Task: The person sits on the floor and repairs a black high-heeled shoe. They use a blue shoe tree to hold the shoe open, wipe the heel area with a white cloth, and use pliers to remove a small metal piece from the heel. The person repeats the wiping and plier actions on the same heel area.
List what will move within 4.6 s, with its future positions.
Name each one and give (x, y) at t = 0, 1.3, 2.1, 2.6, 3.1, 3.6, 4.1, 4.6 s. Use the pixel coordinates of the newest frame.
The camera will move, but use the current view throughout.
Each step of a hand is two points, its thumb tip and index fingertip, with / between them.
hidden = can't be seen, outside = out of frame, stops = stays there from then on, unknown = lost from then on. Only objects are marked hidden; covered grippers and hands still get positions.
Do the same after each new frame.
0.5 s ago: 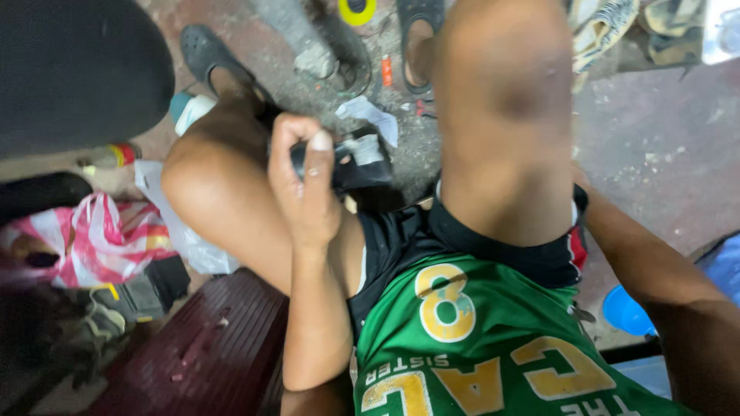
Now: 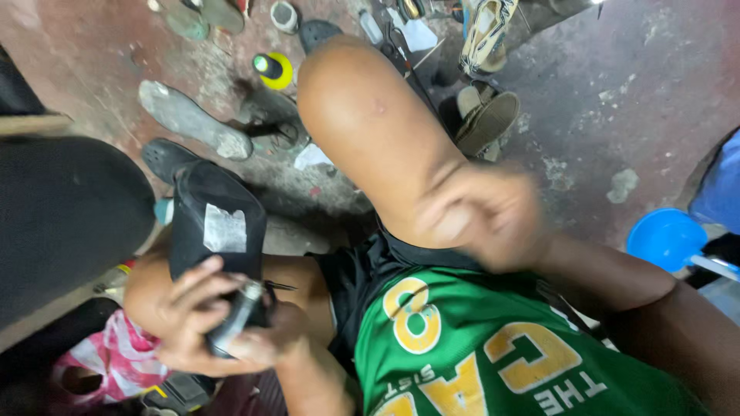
black high-heeled shoe: (220, 248) (123, 259) (108, 218) (111, 223) (82, 174) (105, 169) (133, 193) (148, 208)
blue hacksaw: hidden hidden (392, 63) (374, 32) (333, 14) stops
left hand: (238, 328)/(219, 301) (110, 278)/(119, 223) (96, 248)/(123, 198) (103, 241)/(126, 196) (132, 185)/(151, 152) (143, 177)/(150, 147) (132, 199)/(151, 156) (137, 216)/(152, 172)
right hand: (444, 207)/(434, 200) (410, 122)/(399, 104) (410, 73)/(413, 77) (385, 6)/outside (359, 128)/(363, 114) (376, 108)/(378, 97) (403, 115)/(403, 105) (467, 85)/(450, 84)

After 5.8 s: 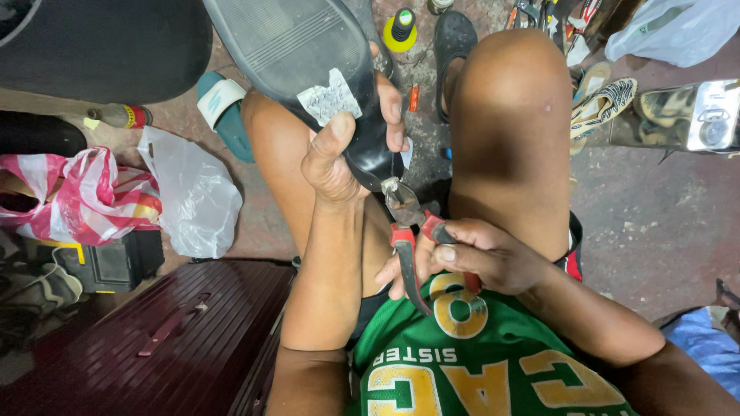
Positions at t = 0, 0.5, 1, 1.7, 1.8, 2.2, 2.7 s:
black high-heeled shoe: (318, 75) (315, 91) (333, 94) (337, 97) (333, 99) (355, 98) (381, 111)
left hand: (338, 120)/(371, 67) (353, 135)/(375, 69) (367, 135)/(391, 73) (371, 134)/(383, 84) (369, 132)/(381, 82) (383, 123)/(405, 87) (402, 132)/(428, 105)
right hand: (438, 254)/(422, 280) (435, 245)/(396, 254) (434, 253)/(392, 264) (429, 246)/(406, 266) (429, 244)/(404, 263) (435, 243)/(414, 270) (433, 255)/(418, 279)

